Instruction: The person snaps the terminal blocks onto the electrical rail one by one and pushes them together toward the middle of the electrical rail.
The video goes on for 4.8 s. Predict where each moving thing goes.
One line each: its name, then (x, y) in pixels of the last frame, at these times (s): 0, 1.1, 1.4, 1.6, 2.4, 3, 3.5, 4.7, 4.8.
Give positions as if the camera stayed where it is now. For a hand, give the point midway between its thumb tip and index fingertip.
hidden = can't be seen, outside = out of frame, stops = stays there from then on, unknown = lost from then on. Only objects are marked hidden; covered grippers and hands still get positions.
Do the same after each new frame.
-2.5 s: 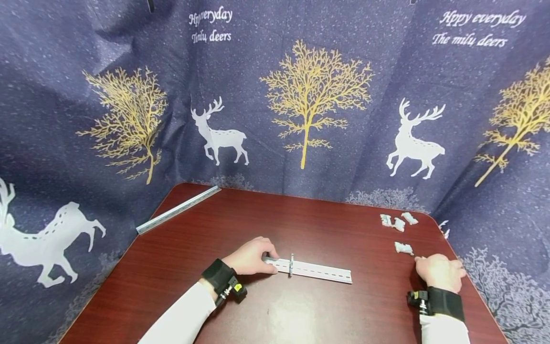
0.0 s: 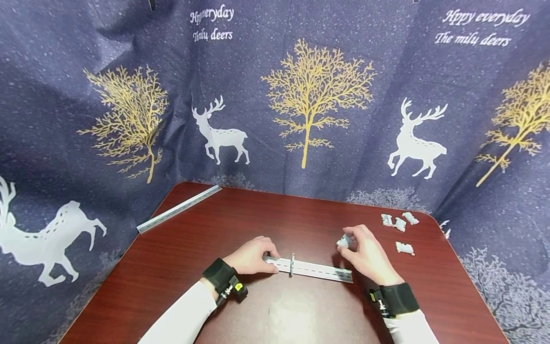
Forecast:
small grey terminal block: (345, 242) (325, 249) (324, 250) (323, 250) (308, 254) (305, 256) stops
left hand: (277, 268) (277, 268) (278, 267) (278, 260) (296, 250) (297, 260) stops
right hand: (342, 240) (321, 249) (320, 250) (319, 249) (305, 255) stops

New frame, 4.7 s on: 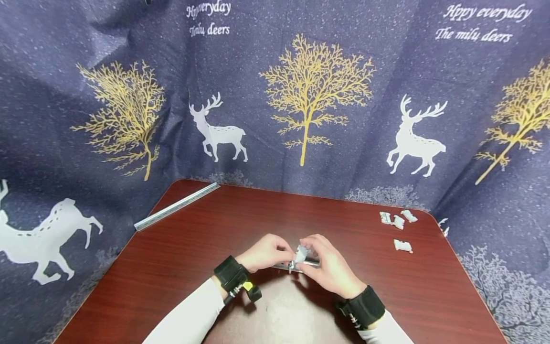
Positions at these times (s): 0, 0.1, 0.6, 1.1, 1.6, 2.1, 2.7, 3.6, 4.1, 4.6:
small grey terminal block: (301, 255) (301, 255) (302, 264) (300, 267) (298, 267) (297, 268) (297, 269) (305, 254) stops
left hand: (292, 262) (292, 262) (293, 270) (293, 269) (295, 263) (296, 263) (296, 261) (286, 268) stops
right hand: (298, 255) (300, 253) (306, 254) (303, 265) (304, 267) (302, 275) (303, 278) (311, 264) (306, 265) (302, 265)

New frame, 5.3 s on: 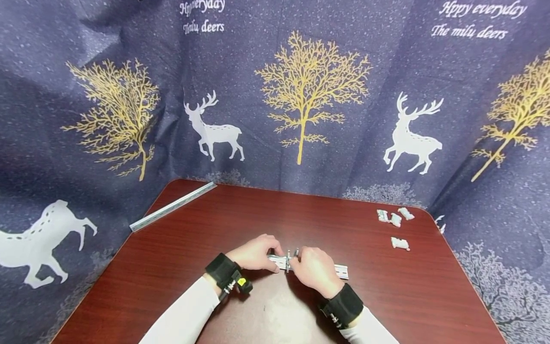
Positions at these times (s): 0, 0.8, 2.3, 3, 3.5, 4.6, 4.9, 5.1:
right hand: (297, 264) (296, 267) (294, 270) (294, 271) (292, 270) (306, 264) (324, 248) (336, 242)

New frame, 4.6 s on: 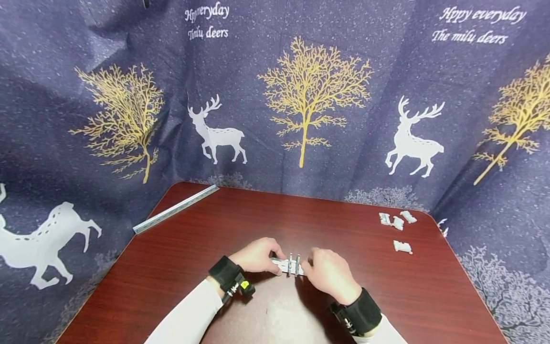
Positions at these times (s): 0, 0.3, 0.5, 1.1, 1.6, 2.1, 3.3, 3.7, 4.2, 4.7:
right hand: (308, 266) (326, 250) (338, 244) (365, 237) (387, 240) (399, 244) stops

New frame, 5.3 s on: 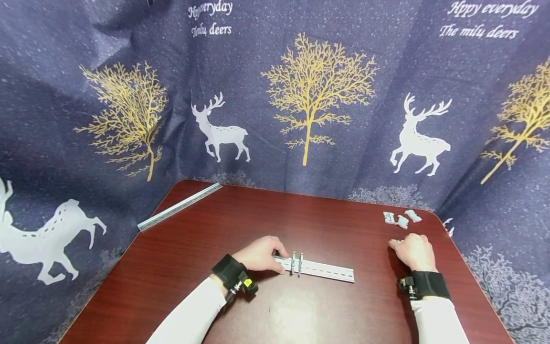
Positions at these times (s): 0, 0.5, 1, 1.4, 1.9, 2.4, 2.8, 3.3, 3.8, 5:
small grey terminal block: hidden (382, 239) (361, 238) (347, 240) (336, 245) (329, 247) (323, 250) (317, 254) (313, 255) (306, 260)
left hand: (285, 268) (285, 268) (285, 268) (286, 268) (285, 268) (286, 268) (286, 267) (289, 257) (299, 253) (301, 258)
right hand: (398, 248) (378, 239) (357, 238) (343, 239) (332, 244) (325, 247) (319, 252) (314, 255) (310, 257) (305, 262)

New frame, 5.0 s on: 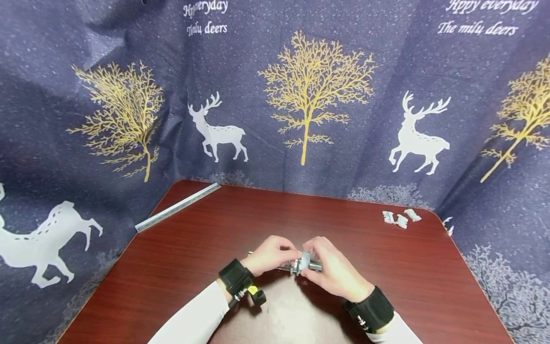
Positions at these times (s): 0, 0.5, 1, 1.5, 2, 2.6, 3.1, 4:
small grey terminal block: (304, 261) (301, 250) (301, 249) (301, 250) (302, 252) (302, 252) (304, 247) (306, 252)
right hand: (303, 263) (309, 255) (307, 258) (306, 261) (307, 260) (307, 261) (312, 251) (313, 254)

